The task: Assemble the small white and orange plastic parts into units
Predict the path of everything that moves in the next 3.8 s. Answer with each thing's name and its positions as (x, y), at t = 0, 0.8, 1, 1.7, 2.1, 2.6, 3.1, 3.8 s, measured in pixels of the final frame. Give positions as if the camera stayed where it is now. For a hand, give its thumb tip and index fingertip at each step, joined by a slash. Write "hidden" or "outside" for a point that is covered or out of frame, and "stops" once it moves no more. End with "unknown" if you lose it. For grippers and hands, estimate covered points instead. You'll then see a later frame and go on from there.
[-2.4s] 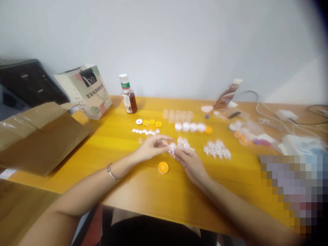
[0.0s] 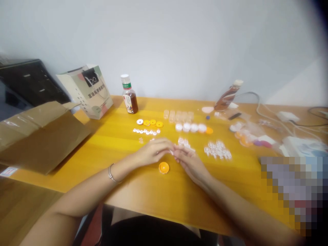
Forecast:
white openwork plastic ring: hidden (182, 146) (182, 146) (174, 147) (174, 148) (171, 149) stops
left hand: (169, 151)/(177, 150) (172, 149)/(176, 150) (173, 145)/(175, 145) (168, 145)/(172, 142) (169, 149)/(168, 144) (169, 149)/(174, 146) (169, 150)/(173, 147) (172, 150)/(172, 146)
right hand: (175, 152)/(175, 147) (183, 145)/(186, 143) (183, 145)/(186, 143) (176, 151)/(177, 148) (175, 151)/(177, 150) (174, 152)/(174, 151) (174, 152)/(174, 152) (172, 153)/(172, 154)

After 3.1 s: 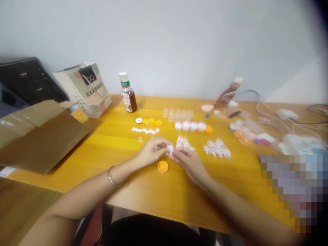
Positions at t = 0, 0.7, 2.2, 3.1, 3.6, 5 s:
orange round base: (163, 166) (163, 166) (164, 167) (170, 153) (176, 145) (168, 152)
white openwork plastic ring: (170, 149) (169, 150) (163, 164) (169, 149) (175, 141) (168, 146)
clear plastic cap: (166, 113) (166, 113) (166, 113) (167, 112) (166, 119) (170, 141)
left hand: (169, 149)/(172, 145) (171, 148)/(171, 144) (163, 165)/(164, 168) (168, 113)/(168, 106) (166, 118)/(165, 112) (166, 144)/(172, 138)
right hand: (173, 150)/(173, 150) (171, 151)/(171, 153) (164, 170)/(166, 167) (168, 157)/(169, 149) (174, 149)/(173, 142) (169, 152)/(167, 155)

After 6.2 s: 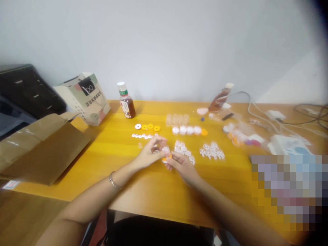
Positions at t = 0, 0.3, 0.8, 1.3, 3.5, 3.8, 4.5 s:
orange round base: (167, 158) (168, 158) (168, 163) (171, 154) hidden (232, 136) hidden
left hand: (165, 150)/(168, 140) (166, 152)/(167, 140) (168, 156)/(169, 145) (171, 157)/(173, 153) (155, 171)/(160, 167) (155, 170)/(160, 167) (133, 134)/(135, 132)
right hand: (166, 159)/(164, 160) (167, 158)/(165, 160) (167, 161)/(167, 165) (173, 155)/(168, 161) unknown

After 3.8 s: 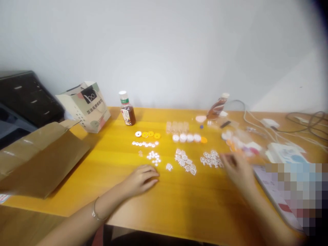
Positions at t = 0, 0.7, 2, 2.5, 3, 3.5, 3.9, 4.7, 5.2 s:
small white round plug: (134, 143) (134, 143) (165, 179) (165, 179) hidden hidden hidden hidden hidden
white disc with center hole: (138, 134) (138, 134) (138, 133) (160, 166) (165, 178) (166, 180) (165, 174) (167, 177) (163, 180)
left hand: (156, 180)/(161, 176) (133, 142)/(135, 140) (140, 136)/(138, 132) (159, 169)/(162, 160) (167, 187)/(170, 173) (166, 180)/(167, 179) (165, 175)/(165, 173) (166, 177)/(166, 176) (165, 181)/(165, 178)

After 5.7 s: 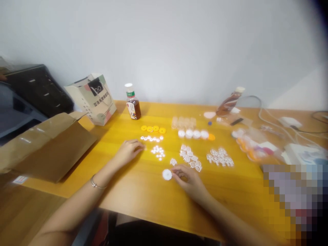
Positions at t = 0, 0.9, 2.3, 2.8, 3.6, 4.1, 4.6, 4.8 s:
left hand: (143, 149)/(144, 149) (165, 161)/(164, 164) (167, 175)/(169, 174) (163, 176)/(168, 173) (159, 182)/(168, 176) (167, 175)/(167, 174) (167, 172)/(168, 171) (167, 172)/(170, 170)
right hand: (173, 174)/(170, 173) (169, 168)/(168, 167) (171, 181)/(168, 172) (171, 179)/(167, 175) (172, 180)/(165, 176) (172, 182)/(165, 176) (171, 176)/(170, 168) (170, 174)/(170, 166)

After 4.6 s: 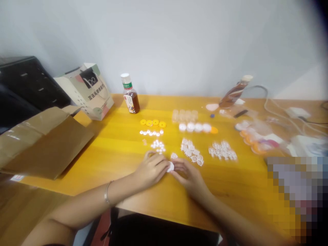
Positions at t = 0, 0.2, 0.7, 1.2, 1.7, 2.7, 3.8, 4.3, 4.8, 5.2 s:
white disc with center hole: (171, 167) (172, 165) (169, 161) (170, 160) (171, 161) (171, 161) (171, 162) (175, 157) stops
left hand: (167, 166)/(169, 166) (168, 167)/(171, 165) (158, 144)/(160, 143) (159, 145)/(159, 145) (167, 163)/(172, 163) (168, 157)/(170, 155) (165, 152)/(165, 150) (154, 149)/(155, 148) (155, 148)/(154, 149) (156, 149)/(157, 148)
right hand: (172, 171)/(171, 163) (171, 169)/(171, 161) (170, 165)/(171, 157) (171, 165)/(172, 156) (170, 166)/(170, 156) (172, 166)/(170, 155) (172, 166)/(170, 157) (176, 161)/(176, 152) (179, 158)/(179, 150) (177, 159)/(178, 150)

